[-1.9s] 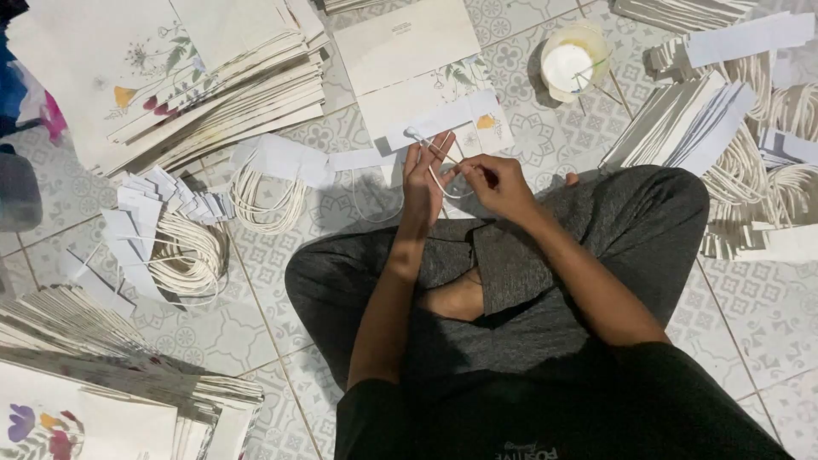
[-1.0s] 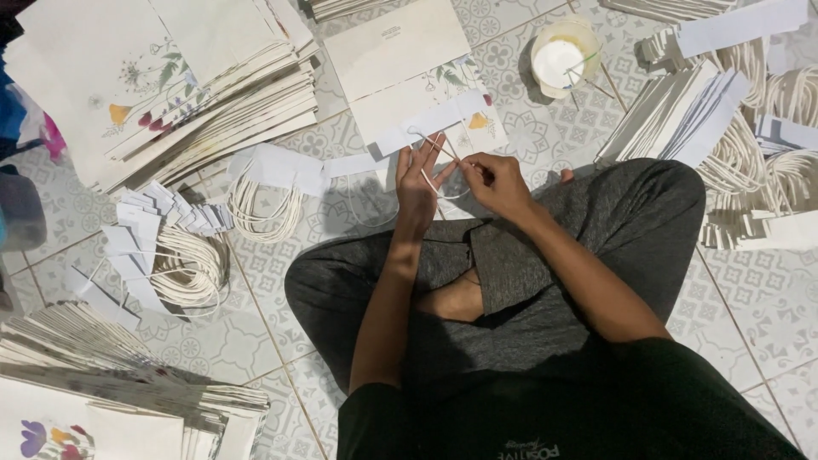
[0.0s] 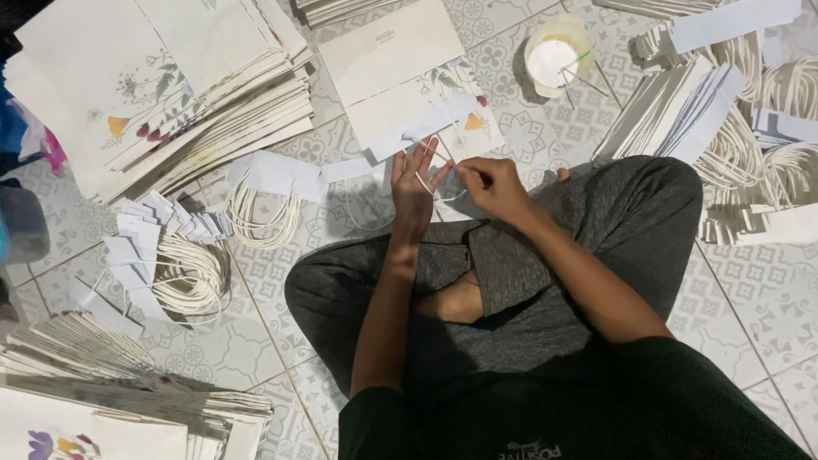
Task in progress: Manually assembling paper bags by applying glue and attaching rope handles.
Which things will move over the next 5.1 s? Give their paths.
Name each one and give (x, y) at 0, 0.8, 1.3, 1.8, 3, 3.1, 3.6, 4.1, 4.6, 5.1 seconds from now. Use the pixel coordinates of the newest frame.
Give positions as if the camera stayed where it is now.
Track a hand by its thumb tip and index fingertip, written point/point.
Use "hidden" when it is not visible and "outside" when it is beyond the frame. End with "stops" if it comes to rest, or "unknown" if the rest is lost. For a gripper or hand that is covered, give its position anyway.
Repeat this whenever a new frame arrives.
rope handle with white paper strip: (424, 129) (421, 134) (425, 129) (426, 134) (424, 134) (425, 134) (429, 129) (443, 119) (479, 118) (511, 114)
thin glue applicator stick: (433, 151) (473, 133) (426, 154) (433, 149) (550, 89) (576, 69) (562, 88) stops
left hand: (409, 151)/(412, 155) (404, 155)/(404, 149) (409, 152)/(412, 155) (411, 151)/(415, 150) (404, 160)/(405, 147) (403, 159)/(412, 148) (423, 186)/(419, 156) (413, 151)/(427, 143) (423, 192)/(409, 159) (446, 187)/(429, 155)
right hand: (461, 168)/(456, 170) (492, 152)/(485, 153) (456, 170)/(448, 172) (458, 166)/(452, 165) (561, 106)/(555, 106) (587, 92)/(580, 93) (560, 115)/(571, 96) (480, 147)/(471, 150) (474, 176)/(470, 174) (492, 170)/(491, 170)

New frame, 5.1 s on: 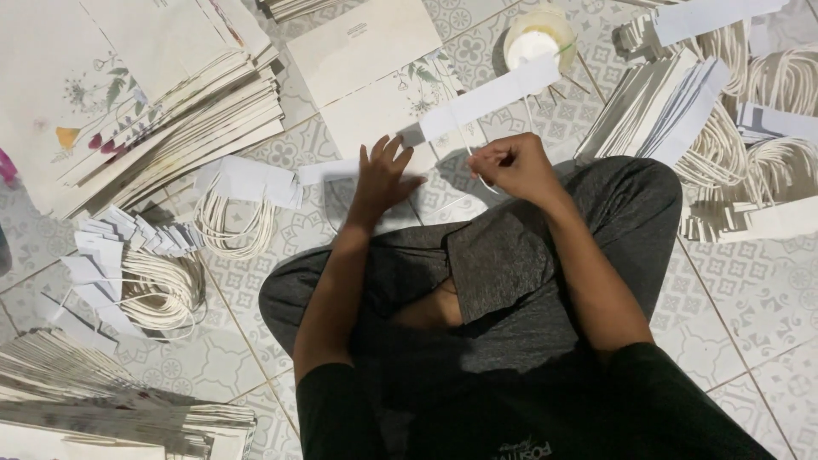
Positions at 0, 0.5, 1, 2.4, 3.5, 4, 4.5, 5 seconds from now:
rope handle with white paper strip: (492, 103) (499, 96) (494, 93) (443, 176) (425, 165) (425, 155) (430, 157) (425, 180)
left hand: (430, 180)/(412, 147) (424, 174)/(407, 151) (384, 191)/(372, 155) (384, 162)/(375, 166) (380, 153)/(375, 156) (382, 154)/(378, 156) (399, 162)/(393, 166) (409, 179)/(388, 153)
right hand: (475, 162)/(473, 163) (481, 154)/(480, 154) (478, 149)/(475, 148) (459, 229)/(459, 231) (439, 204)/(444, 209) (436, 189)/(442, 194) (425, 188)/(433, 196) (428, 190)/(433, 193)

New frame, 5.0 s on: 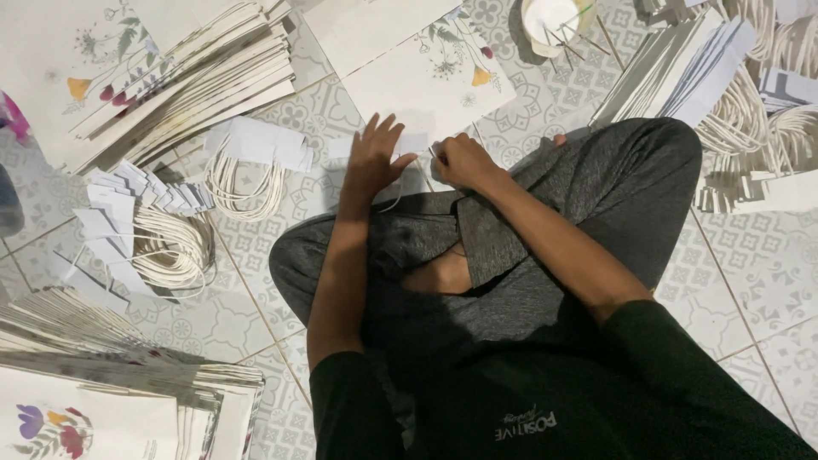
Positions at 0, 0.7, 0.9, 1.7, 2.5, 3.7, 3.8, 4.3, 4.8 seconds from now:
floral paper bag: (404, 49) (404, 49) (404, 49) (405, 65) (410, 73) stops
left hand: (419, 151)/(399, 123) (385, 148)/(377, 118) (411, 156)/(395, 124) (411, 143)/(401, 134) (415, 133)/(410, 135) (406, 136)/(409, 139) stops
right hand: (438, 164)/(444, 168) (456, 151)/(465, 146) (465, 146)/(468, 141) (470, 145)/(470, 145) stops

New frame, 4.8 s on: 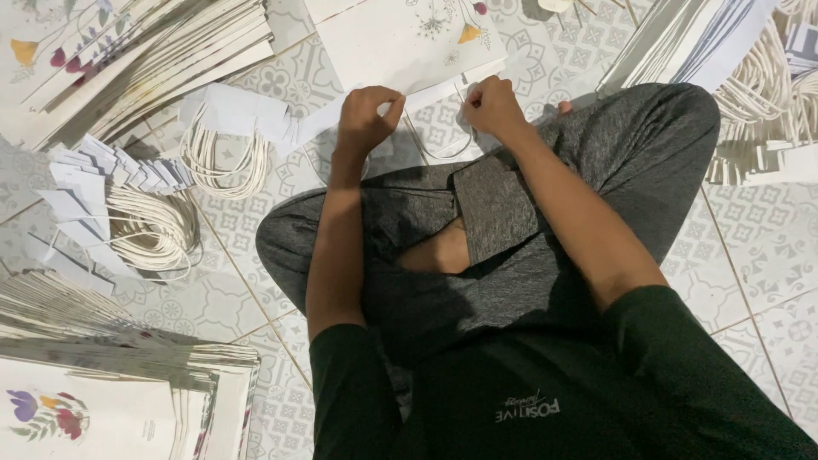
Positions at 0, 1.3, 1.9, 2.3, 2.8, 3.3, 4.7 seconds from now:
rope handle with white paper strip: (435, 110) (434, 109) (437, 118) (427, 143) stops
rope handle with white paper strip: (320, 124) (320, 124) (320, 124) (320, 124) (320, 124) (320, 124) (383, 119)
floral paper bag: (401, 29) (404, 31) (403, 31) outside stops
left hand: (397, 95)/(396, 100) (396, 92)/(397, 97) (398, 103)/(400, 106) (399, 112)/(407, 106) (393, 101)/(394, 86) (408, 112)/(409, 88) (383, 111)/(373, 107)
right hand: (469, 109)/(472, 111) (472, 110)/(473, 114) (468, 111)/(471, 113) (440, 110)/(430, 85) (435, 108)/(437, 70) (420, 123)/(409, 90) (525, 23)/(525, 23)

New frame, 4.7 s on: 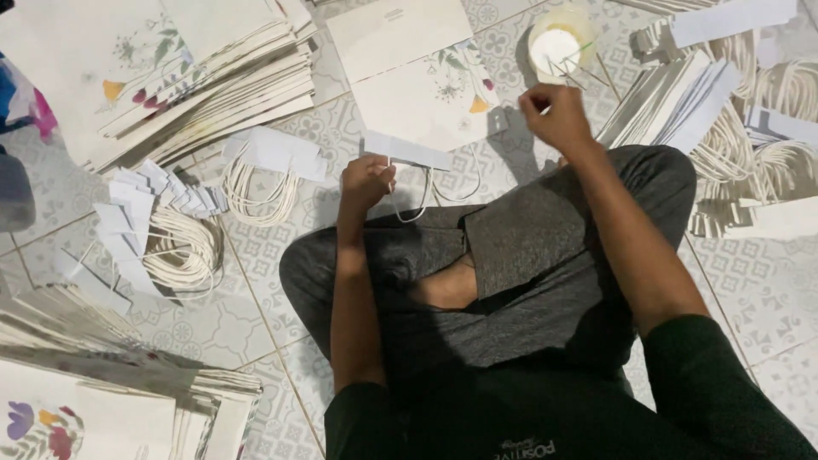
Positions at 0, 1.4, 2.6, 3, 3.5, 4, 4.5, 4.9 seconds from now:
rope handle with white paper strip: (406, 157) (502, 110) (507, 111) (507, 111) (494, 99) (476, 95) (483, 94) (487, 94)
thin glue applicator stick: (565, 74) (598, 60) (606, 67) (614, 62) (634, 55) (536, 84) (478, 111) (488, 102)
left hand: (399, 168)/(391, 165) (444, 130)/(457, 130) (447, 131)/(460, 128) (447, 130)/(461, 127) (445, 126)/(458, 121) (440, 120)/(452, 122) stops
right hand: (521, 103)/(521, 103) (604, 76)/(608, 84) (611, 79)/(615, 99) (617, 78)/(618, 85) (635, 72)/(631, 77) (562, 98)/(549, 95) (505, 120)/(498, 129) (513, 117)/(505, 126)

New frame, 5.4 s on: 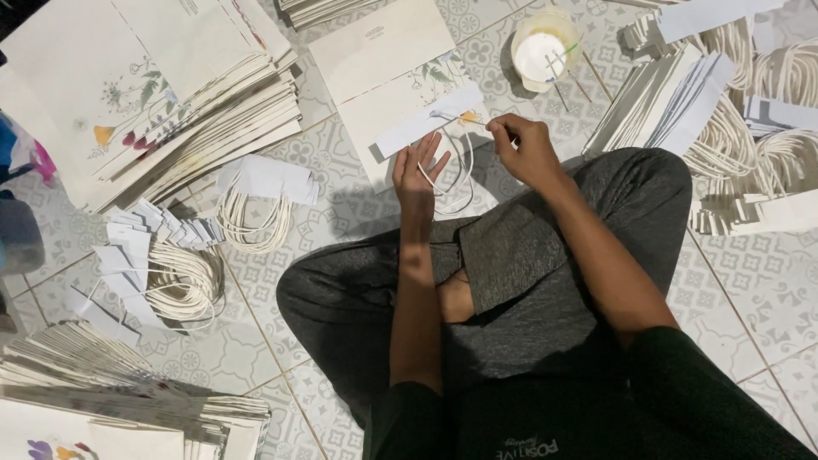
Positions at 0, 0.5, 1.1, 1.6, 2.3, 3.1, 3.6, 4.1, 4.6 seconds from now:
thin glue applicator stick: (461, 119) (445, 130) (456, 123) (481, 109) (432, 140) (431, 138) (431, 141) (434, 143) (469, 119)
right hand: (496, 126)/(489, 136) (479, 134)/(474, 142) (492, 130)/(484, 135) (511, 119)/(505, 124) (463, 144)/(456, 147) (467, 143)/(459, 146) (463, 147)/(461, 154) (463, 149)/(459, 151) (496, 129)/(492, 134)

